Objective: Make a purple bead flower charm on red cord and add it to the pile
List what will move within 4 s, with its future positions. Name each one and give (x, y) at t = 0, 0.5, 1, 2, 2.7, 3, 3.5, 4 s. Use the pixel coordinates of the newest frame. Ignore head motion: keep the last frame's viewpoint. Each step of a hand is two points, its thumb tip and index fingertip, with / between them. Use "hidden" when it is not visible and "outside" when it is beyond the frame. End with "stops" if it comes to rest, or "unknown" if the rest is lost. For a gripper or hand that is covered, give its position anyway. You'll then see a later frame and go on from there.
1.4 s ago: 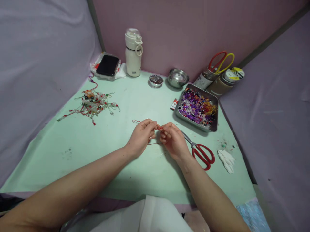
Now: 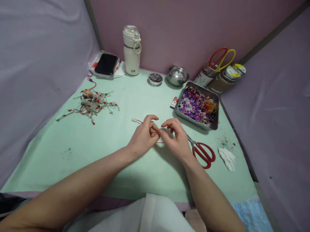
left hand: (157, 134)/(158, 121) (155, 133)/(159, 121) (159, 129)/(157, 119) (158, 124)/(154, 116) (159, 125)/(155, 117) (160, 125)/(156, 114) (163, 127)/(158, 117) (160, 125)/(154, 115)
right hand: (162, 130)/(163, 128) (162, 130)/(162, 134) (164, 127)/(163, 130) (164, 126)/(161, 126) (164, 128)/(163, 129) (160, 128)/(161, 133) (165, 124)/(166, 127) (160, 129)/(162, 126)

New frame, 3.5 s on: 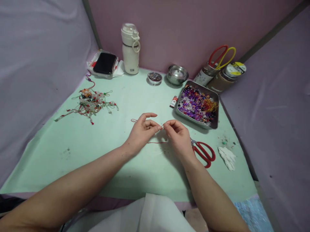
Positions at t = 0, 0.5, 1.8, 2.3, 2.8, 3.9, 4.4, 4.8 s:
left hand: (162, 126)/(157, 117) (160, 124)/(154, 115) (159, 125)/(155, 116) (160, 125)/(161, 123) (159, 125)/(162, 124) (159, 126)/(159, 127) (161, 127)/(157, 121) (161, 129)/(157, 120)
right hand: (165, 123)/(165, 127) (160, 129)/(161, 125) (160, 127)/(162, 128) (160, 127)/(161, 128) (160, 126)/(161, 128) (163, 125)/(164, 127) stops

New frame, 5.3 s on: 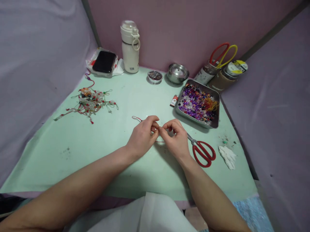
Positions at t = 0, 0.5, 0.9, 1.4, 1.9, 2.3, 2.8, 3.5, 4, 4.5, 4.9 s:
purple bead flower charm on red cord: (158, 129) (158, 129) (159, 128) (160, 126) (159, 126) (159, 126) (159, 126) (159, 126) (160, 126) (160, 126) (161, 123)
left hand: (154, 130)/(158, 121) (155, 129)/(159, 121) (157, 128)/(157, 119) (157, 126)/(153, 117) (158, 125)/(152, 117) (158, 125)/(152, 117) (159, 124)/(154, 119) (157, 127)/(159, 128) (157, 126)/(159, 128) (159, 126)/(160, 127) (160, 123)/(161, 121)
right hand: (162, 128)/(164, 132) (162, 128)/(161, 130) (163, 127)/(162, 129) (166, 124)/(164, 124) (163, 126)/(160, 127) (162, 127)/(160, 127) (163, 126)/(162, 127) (164, 126)/(162, 127) (166, 125)/(164, 126) (166, 126)/(165, 126) (171, 123)/(169, 124)

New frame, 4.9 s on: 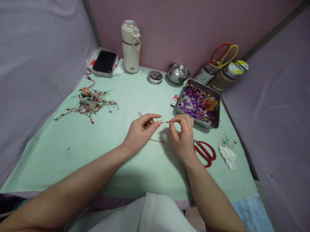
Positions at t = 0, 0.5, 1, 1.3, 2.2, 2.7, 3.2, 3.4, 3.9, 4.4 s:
purple bead flower charm on red cord: (161, 123) (146, 127) (145, 126) (145, 126) (140, 118) (143, 117) (146, 114) stops
left hand: (161, 123)/(161, 121) (141, 108)/(148, 105) (137, 112)/(147, 112) (141, 117)/(143, 119) (129, 108)/(133, 110) (184, 130)/(186, 119) (169, 126)/(170, 125) (170, 126)/(170, 129) (169, 126)/(171, 128) (167, 124)/(169, 126)
right hand: (171, 123)/(170, 124) (182, 123)/(179, 121) (154, 137)/(158, 142) (159, 135)/(159, 139) (175, 133)/(176, 138) (170, 135)/(168, 139) (175, 127)/(173, 131) (175, 126)/(175, 130) (175, 127)/(174, 131) (191, 120)/(188, 122)

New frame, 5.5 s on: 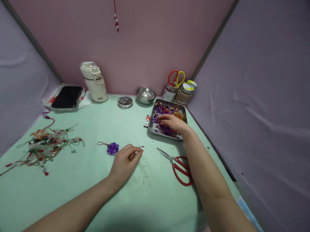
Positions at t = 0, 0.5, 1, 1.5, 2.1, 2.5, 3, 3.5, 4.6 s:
right hand: (161, 123)/(156, 119) (164, 119)/(162, 119) (160, 126)/(159, 127) (164, 122)/(162, 123) (147, 148)/(147, 146) (144, 151)/(145, 148) stops

